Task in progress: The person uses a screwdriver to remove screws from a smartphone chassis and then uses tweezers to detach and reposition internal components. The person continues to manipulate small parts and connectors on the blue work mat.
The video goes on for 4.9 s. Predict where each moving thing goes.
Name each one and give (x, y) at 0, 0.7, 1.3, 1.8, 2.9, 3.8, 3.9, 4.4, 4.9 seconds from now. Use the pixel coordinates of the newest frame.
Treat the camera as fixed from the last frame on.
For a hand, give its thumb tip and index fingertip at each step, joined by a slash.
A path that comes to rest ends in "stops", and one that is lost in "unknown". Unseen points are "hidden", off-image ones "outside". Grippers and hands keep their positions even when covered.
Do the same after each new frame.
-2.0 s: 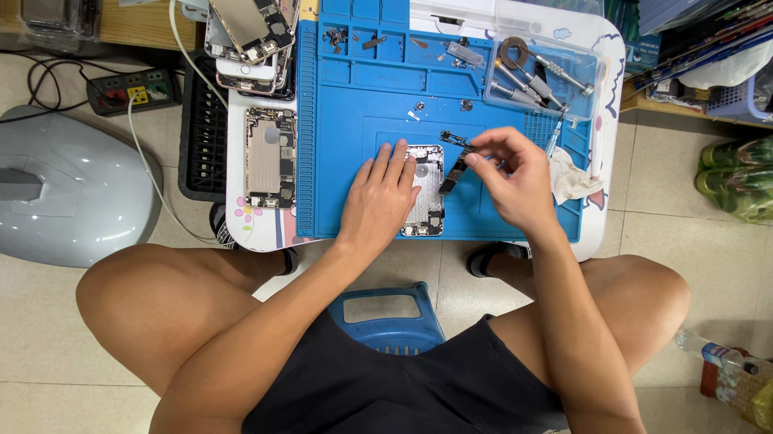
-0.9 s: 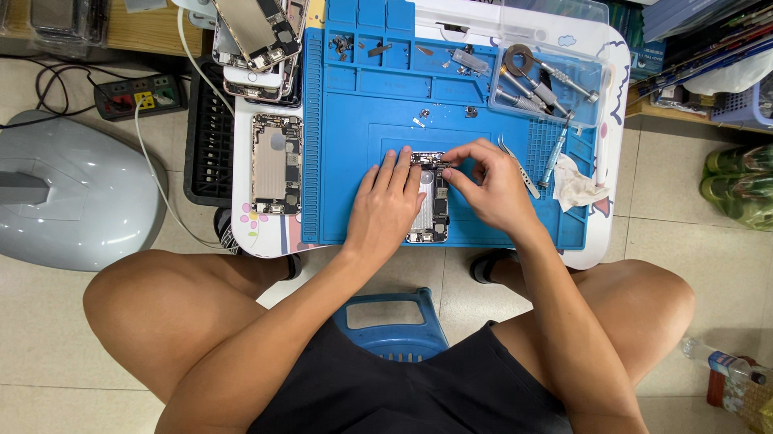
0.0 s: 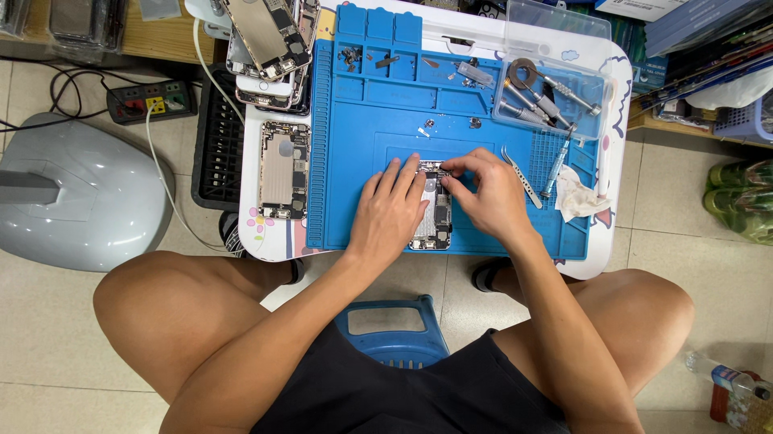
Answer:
light blue precision screwdriver: (556, 169) (556, 169) (556, 169) (556, 169) (556, 169) (559, 172) (562, 173) (577, 169) (602, 181)
left hand: (427, 200)/(422, 175) (425, 201)/(425, 170) (425, 201)/(429, 170) (425, 199)/(430, 172) (430, 210)/(430, 171) (459, 241)/(431, 170) (456, 241)/(431, 170) (457, 237)/(432, 171) (463, 240)/(439, 172)
right hand: (447, 178)/(445, 166) (445, 179)/(446, 166) (438, 183)/(443, 169) (449, 181)/(442, 170) (448, 179)/(445, 168) (552, 166)/(556, 162) (554, 170)/(557, 163) (555, 167)/(554, 159) (619, 173)/(602, 152)

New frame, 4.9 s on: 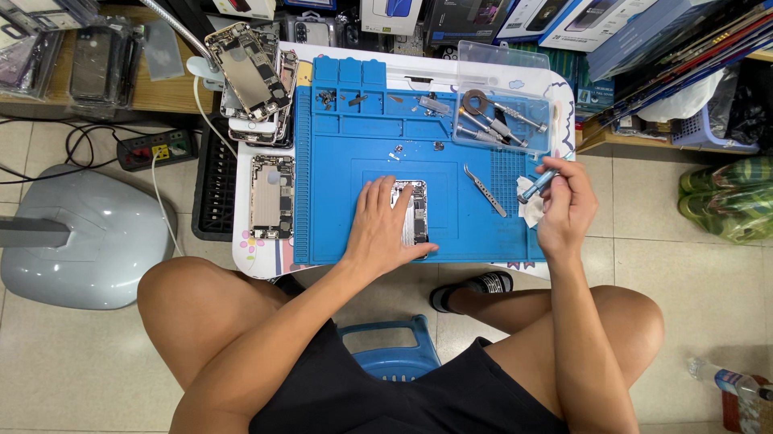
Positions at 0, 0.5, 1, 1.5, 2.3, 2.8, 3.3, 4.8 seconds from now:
light blue precision screwdriver: (540, 183) (568, 196) (472, 174) (442, 179) (436, 171) (436, 174) (436, 175) (445, 157)
left hand: (437, 248)/(410, 189) (433, 238)/(409, 189) (432, 238)/(409, 189) (433, 238)/(408, 188) (433, 238)/(407, 188) (434, 237)/(407, 188) (433, 235)/(409, 188) (431, 223)/(409, 192)
right hand: (560, 177)/(544, 161) (565, 178)/(573, 169) (447, 169)/(444, 169) (423, 175)/(423, 175) (419, 174)/(417, 174) (420, 175)/(417, 175) (418, 177)/(417, 176) (431, 153)/(432, 145)

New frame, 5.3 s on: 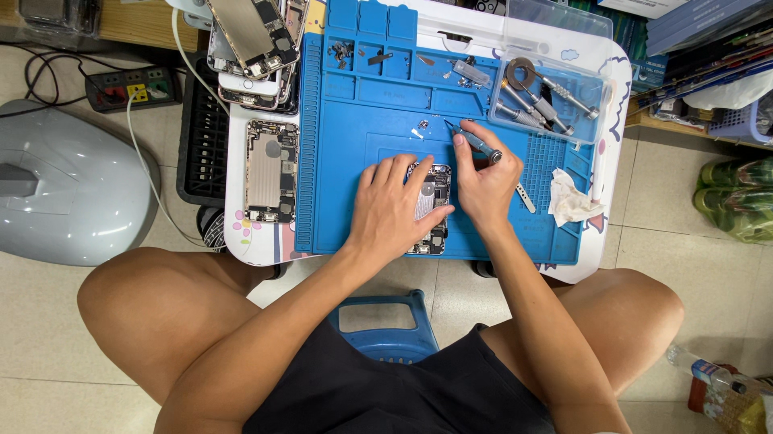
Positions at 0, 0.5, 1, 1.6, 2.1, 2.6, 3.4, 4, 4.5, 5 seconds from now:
light blue precision screwdriver: (476, 142) (501, 152) (502, 164) (505, 165) (504, 166) (504, 167) (502, 170) (514, 158) (475, 155) (465, 158)
left hand: (448, 209)/(430, 163) (428, 158)/(432, 139) (445, 172)/(451, 168) (445, 172)/(453, 167) (453, 179)/(455, 168) (453, 178)/(455, 168) (452, 179)/(452, 168) (432, 171)/(434, 164) (435, 208)/(428, 174) (434, 205)/(427, 175)
right hand: (460, 136)/(461, 123) (479, 146)/(468, 145) (483, 158)/(472, 164) (485, 160)/(475, 164) (487, 161)/(477, 165) (486, 162)/(476, 166) (481, 164)/(473, 165) (488, 150)/(482, 155) (454, 155)/(453, 160) (446, 158)/(448, 160)

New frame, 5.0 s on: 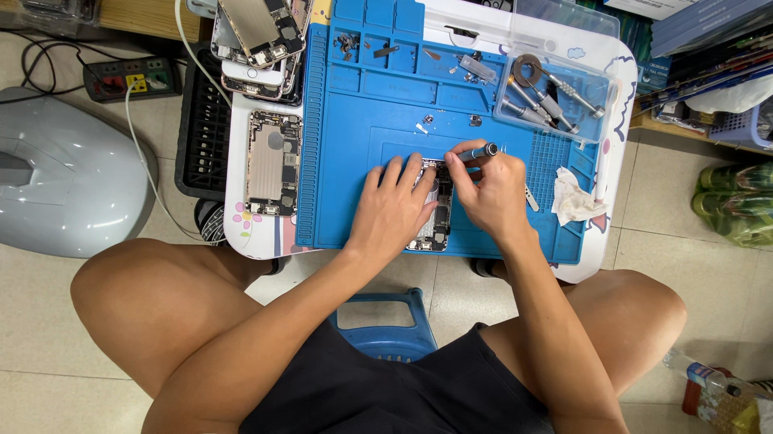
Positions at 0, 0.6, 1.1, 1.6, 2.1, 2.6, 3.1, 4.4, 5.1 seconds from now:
right hand: (450, 154)/(452, 156) (447, 155)/(449, 155) (443, 155)/(444, 149) (444, 147)/(457, 124) (443, 144)/(452, 145) (453, 143)/(450, 142) (450, 146)/(452, 143) (446, 147)/(445, 142) (444, 148)/(447, 148)

